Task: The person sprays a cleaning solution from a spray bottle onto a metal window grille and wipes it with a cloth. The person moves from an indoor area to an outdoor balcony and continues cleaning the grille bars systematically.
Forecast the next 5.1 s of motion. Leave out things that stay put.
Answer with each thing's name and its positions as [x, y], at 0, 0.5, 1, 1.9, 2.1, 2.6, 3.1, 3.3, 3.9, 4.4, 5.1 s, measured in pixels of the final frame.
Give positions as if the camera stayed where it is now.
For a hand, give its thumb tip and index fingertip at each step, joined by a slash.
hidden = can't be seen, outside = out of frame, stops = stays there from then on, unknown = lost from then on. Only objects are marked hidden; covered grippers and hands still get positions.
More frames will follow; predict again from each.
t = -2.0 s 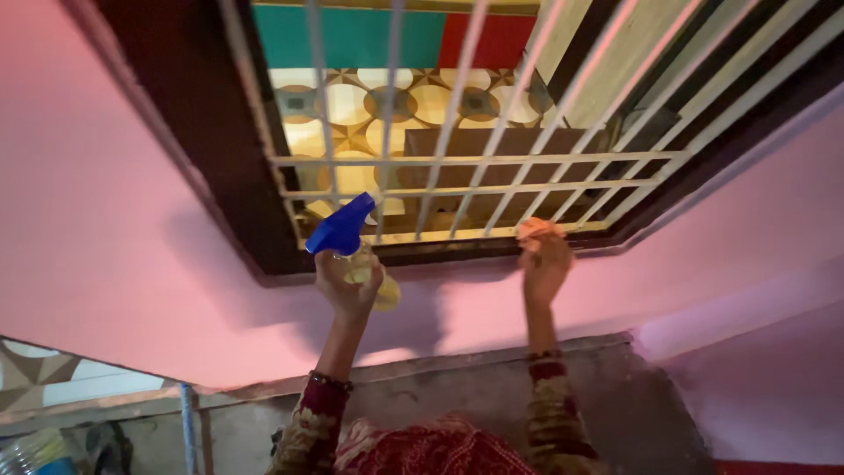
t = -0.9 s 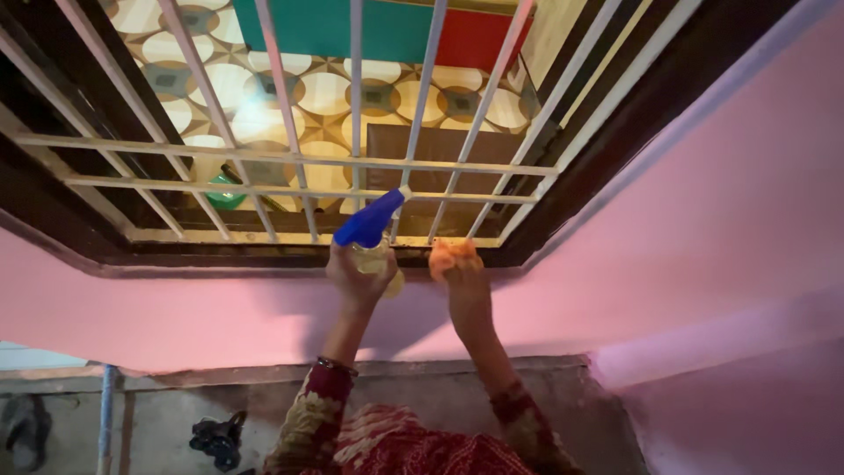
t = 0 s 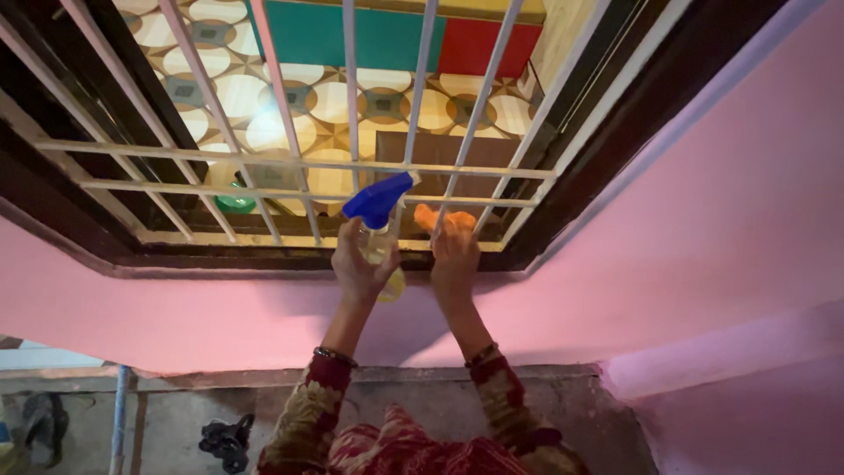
spray bottle with blue trigger head: [378, 234] [380, 233] [377, 238] [376, 242] [372, 245] [403, 245] [427, 235] [426, 234] [436, 233] [435, 231] [406, 239]
orange cloth: [444, 220] [452, 255] [471, 221] [487, 165] [490, 171] [519, 202] [623, 168] [585, 185] [622, 135] [510, 250] [495, 246]
left hand: [394, 240]/[358, 216] [394, 239]/[360, 214] [395, 244]/[359, 218] [393, 249]/[357, 219] [392, 249]/[354, 221] [423, 249]/[388, 224] [441, 245]/[412, 213] [440, 247]/[410, 211] [451, 242]/[418, 214] [451, 243]/[418, 217] [429, 244]/[391, 225]
right hand: [443, 237]/[441, 223] [442, 263]/[450, 251] [459, 234]/[454, 227] [456, 176]/[458, 163] [477, 183]/[476, 159] [491, 209]/[493, 191] [587, 179]/[600, 158] [558, 196]/[556, 180] [577, 167]/[593, 142] [489, 261]/[494, 249] [491, 262]/[489, 253]

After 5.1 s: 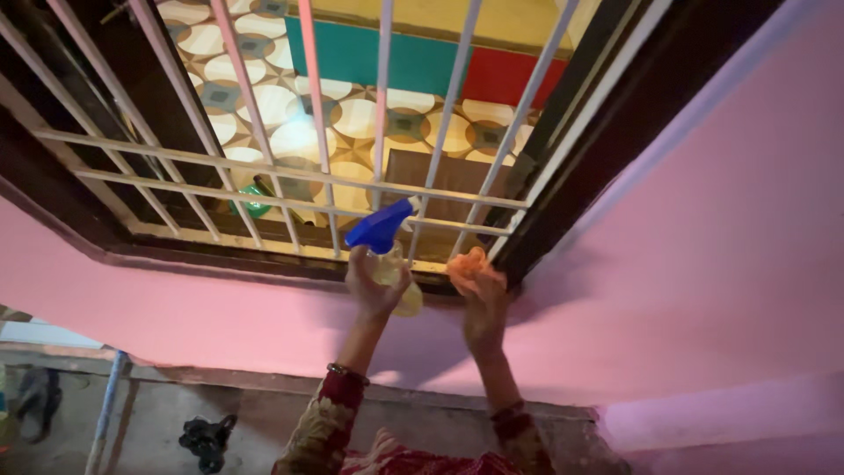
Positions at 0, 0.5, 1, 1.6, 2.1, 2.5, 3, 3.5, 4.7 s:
spray bottle with blue trigger head: [382, 255] [291, 237] [294, 237] [299, 239] [300, 239] [310, 238] [301, 234] [304, 235] [304, 241]
orange cloth: [473, 270] [438, 186] [384, 184] [389, 238] [430, 231] [398, 237] [413, 237] [448, 223] [377, 197]
left hand: [406, 262]/[370, 239] [314, 241]/[273, 225] [317, 244]/[275, 222] [319, 248]/[283, 222] [322, 251]/[283, 220] [329, 251]/[294, 218] [321, 248]/[281, 218] stops
right hand: [468, 287]/[467, 277] [401, 189]/[402, 176] [362, 191]/[356, 176] [381, 256]/[383, 248] [436, 233]/[440, 223] [384, 236]/[385, 229] [409, 249]/[426, 235] [439, 232]/[457, 215] [351, 209]/[354, 192]

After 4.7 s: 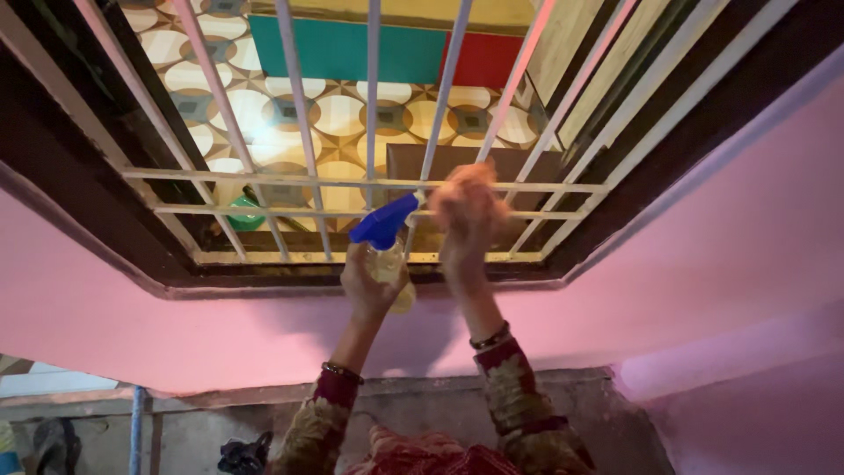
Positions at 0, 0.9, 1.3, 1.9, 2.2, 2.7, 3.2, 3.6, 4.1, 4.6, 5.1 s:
spray bottle with blue trigger head: [385, 249] [391, 251] [390, 257] [391, 257] [386, 254] [385, 257] [316, 256] [318, 249] [320, 251] [282, 251] [283, 249]
orange cloth: [470, 198] [443, 258] [472, 244] [480, 256] [472, 281] [441, 269] [409, 232] [411, 268] [398, 264] [360, 242] [360, 228]
left hand: [403, 259]/[364, 232] [406, 259]/[371, 235] [405, 263]/[368, 239] [408, 261]/[370, 245] [405, 258]/[367, 241] [403, 260]/[362, 242] [341, 257]/[291, 245] [339, 252]/[293, 239] [340, 255]/[294, 241] [305, 252]/[255, 241] [307, 253]/[258, 239]
right hand: [443, 212]/[446, 196] [447, 274]/[434, 262] [471, 251]/[470, 248] [482, 257]/[474, 252] [484, 284]/[474, 269] [447, 283]/[439, 271] [400, 244]/[396, 235] [430, 266]/[415, 258] [404, 282]/[394, 266] [361, 254]/[351, 241] [367, 235]/[361, 212]

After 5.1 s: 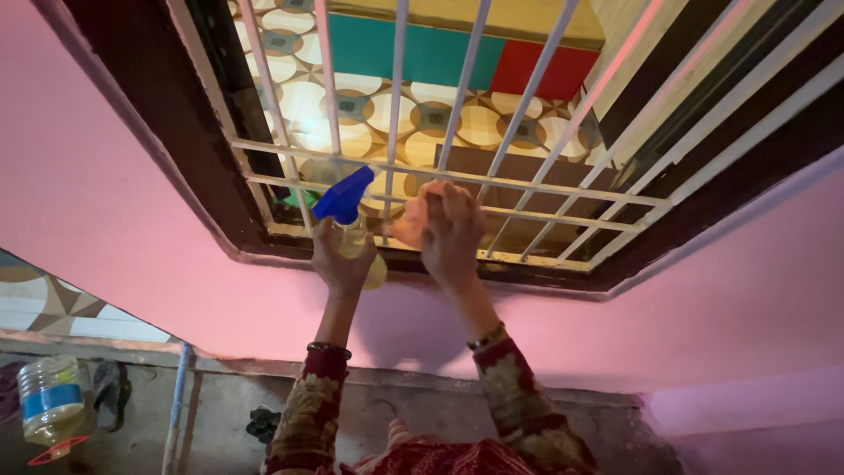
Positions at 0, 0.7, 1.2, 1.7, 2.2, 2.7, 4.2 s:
spray bottle with blue trigger head: [350, 227] [352, 225] [352, 229] [352, 237] [355, 236] [352, 240] [466, 242]
orange cloth: [425, 215] [443, 202] [420, 219] [396, 173] [479, 197] [610, 200] [640, 211]
left hand: [370, 234]/[329, 215] [370, 234]/[331, 212] [371, 237]/[332, 214] [372, 245]/[333, 221] [375, 244]/[333, 219] [373, 248]/[332, 222] [478, 249]/[445, 225]
right hand: [430, 223]/[429, 200] [432, 217]/[434, 204] [413, 240]/[411, 227] [394, 197]/[390, 183] [454, 205]/[463, 195] [580, 195]/[582, 193] [563, 195]/[577, 189]

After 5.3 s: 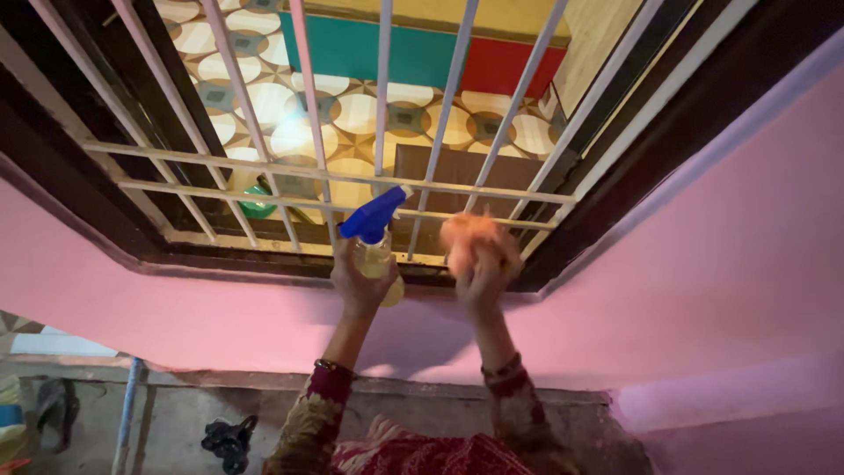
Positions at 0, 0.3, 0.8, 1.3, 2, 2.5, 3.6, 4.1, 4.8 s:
spray bottle with blue trigger head: [373, 244] [371, 243] [371, 243] [371, 244] [372, 251] [371, 248] [372, 247] [375, 248] [356, 241]
orange cloth: [471, 239] [448, 255] [452, 233] [453, 235] [530, 189] [537, 214] [552, 193] [528, 210] [465, 222]
left hand: [391, 256]/[350, 231] [391, 254]/[349, 230] [390, 253]/[350, 230] [391, 255]/[349, 229] [391, 258]/[347, 237] [391, 259]/[348, 234] [392, 260]/[349, 234] [391, 258]/[346, 234] [378, 253]/[330, 232]
right hand: [462, 250]/[466, 236] [448, 251]/[442, 247] [434, 242]/[442, 233] [451, 242]/[457, 229] [524, 201]/[527, 199] [528, 235]/[521, 218] [531, 185]/[536, 179] [509, 217]/[523, 199] [446, 238]/[458, 224]

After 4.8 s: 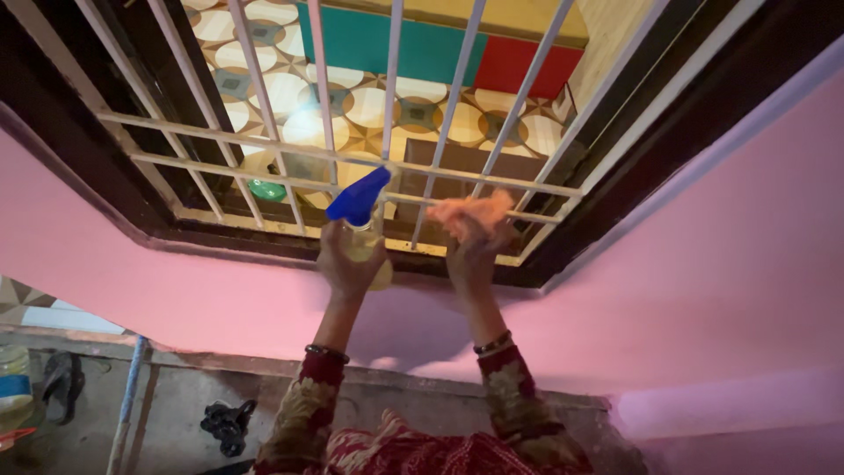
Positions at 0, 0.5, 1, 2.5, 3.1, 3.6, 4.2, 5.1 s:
orange cloth: [471, 214] [481, 232] [446, 255] [456, 222] [451, 222] [462, 236] [443, 261] [448, 227]
right hand: [450, 228]/[463, 215] [468, 250]/[470, 232] [447, 266]/[455, 247] [447, 234]/[460, 221] [445, 229]/[461, 217] [457, 261]/[465, 244] [448, 275]/[456, 250] [444, 232]/[445, 224]

